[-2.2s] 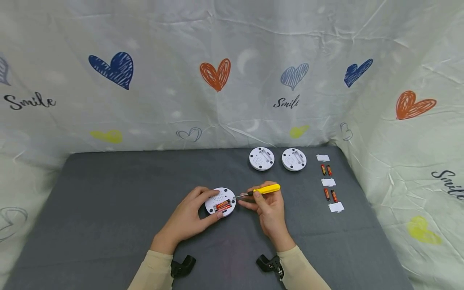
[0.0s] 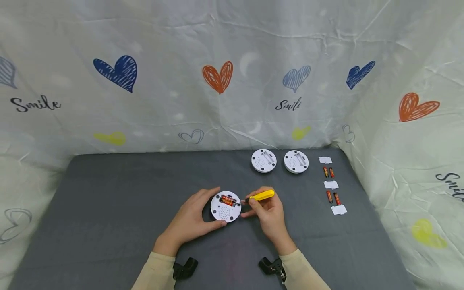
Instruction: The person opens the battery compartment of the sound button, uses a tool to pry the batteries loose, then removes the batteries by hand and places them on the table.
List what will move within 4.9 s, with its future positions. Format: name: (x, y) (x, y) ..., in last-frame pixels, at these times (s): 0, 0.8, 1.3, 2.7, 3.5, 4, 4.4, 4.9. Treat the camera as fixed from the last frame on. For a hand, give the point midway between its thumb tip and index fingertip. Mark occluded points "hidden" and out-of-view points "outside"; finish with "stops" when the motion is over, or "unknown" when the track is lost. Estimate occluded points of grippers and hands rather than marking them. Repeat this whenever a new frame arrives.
yellow-handled screwdriver: (256, 198) (253, 200) (254, 199) (257, 195) (257, 196) (268, 192) (274, 189) (275, 198)
right hand: (238, 196) (235, 198) (237, 197) (241, 192) (241, 191) (252, 183) (257, 179) (256, 184)

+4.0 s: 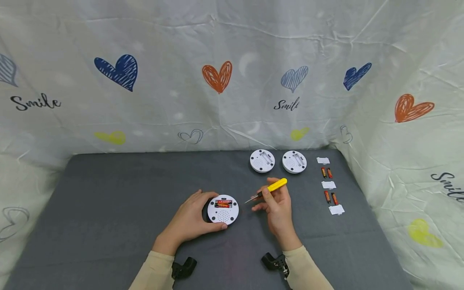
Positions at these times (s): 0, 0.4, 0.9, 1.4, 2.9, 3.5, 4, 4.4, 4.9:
yellow-handled screwdriver: (266, 191) (271, 188) (272, 196) (272, 208) (259, 197) stops
right hand: (250, 182) (256, 178) (255, 184) (252, 195) (224, 199) (214, 201) (214, 203) stops

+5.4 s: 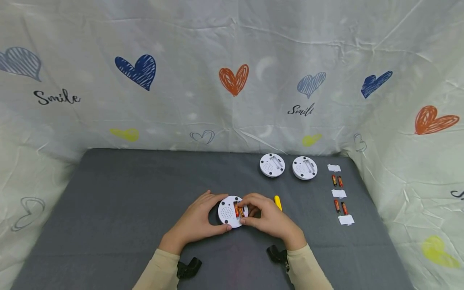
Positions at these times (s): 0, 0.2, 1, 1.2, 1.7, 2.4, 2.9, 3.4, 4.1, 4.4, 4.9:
orange battery: (240, 210) (240, 210) (242, 213) (244, 211) (247, 208) (287, 203) (325, 209) hidden hidden hidden hidden
right hand: (225, 212) (225, 212) (228, 219) (229, 219) (232, 214) (269, 210) (302, 214) (333, 222) (327, 225) (326, 224) (330, 218)

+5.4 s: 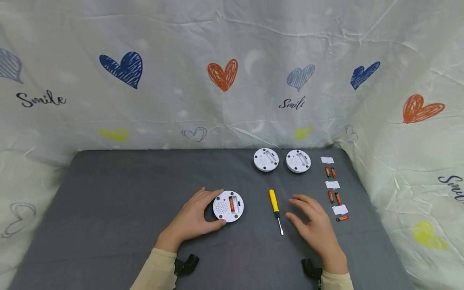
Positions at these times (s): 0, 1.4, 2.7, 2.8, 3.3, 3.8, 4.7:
orange battery: (232, 205) (232, 206) (233, 206) (234, 206) (234, 203) (236, 200) (267, 197)
right hand: (273, 207) (217, 206) (218, 204) (218, 204) (218, 201) (220, 198) (250, 195)

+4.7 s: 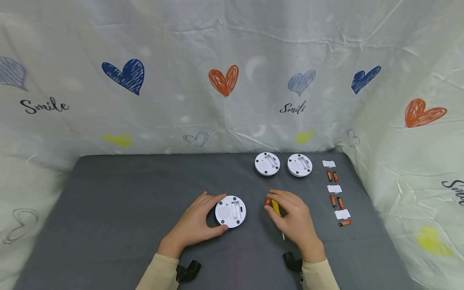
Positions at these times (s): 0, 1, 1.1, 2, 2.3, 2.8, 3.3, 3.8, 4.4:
orange battery: (268, 202) (338, 212) (342, 214) (352, 226) (349, 228) (348, 229) (348, 229) (348, 229) hidden
right hand: (252, 200) (320, 208) (323, 209) (332, 219) (329, 221) (329, 222) (329, 223) (329, 223) (306, 204)

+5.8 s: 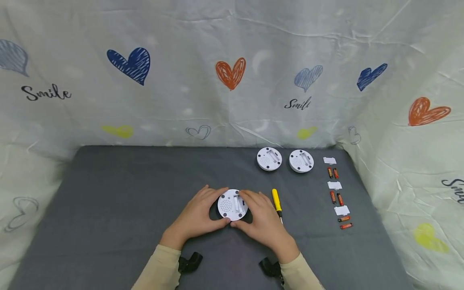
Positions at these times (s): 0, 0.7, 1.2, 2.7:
white round sound button: (233, 205) (232, 202) (231, 196) (226, 165)
left hand: (216, 201) (215, 199) (214, 193) (210, 162)
right hand: (221, 206) (221, 203) (220, 196) (216, 164)

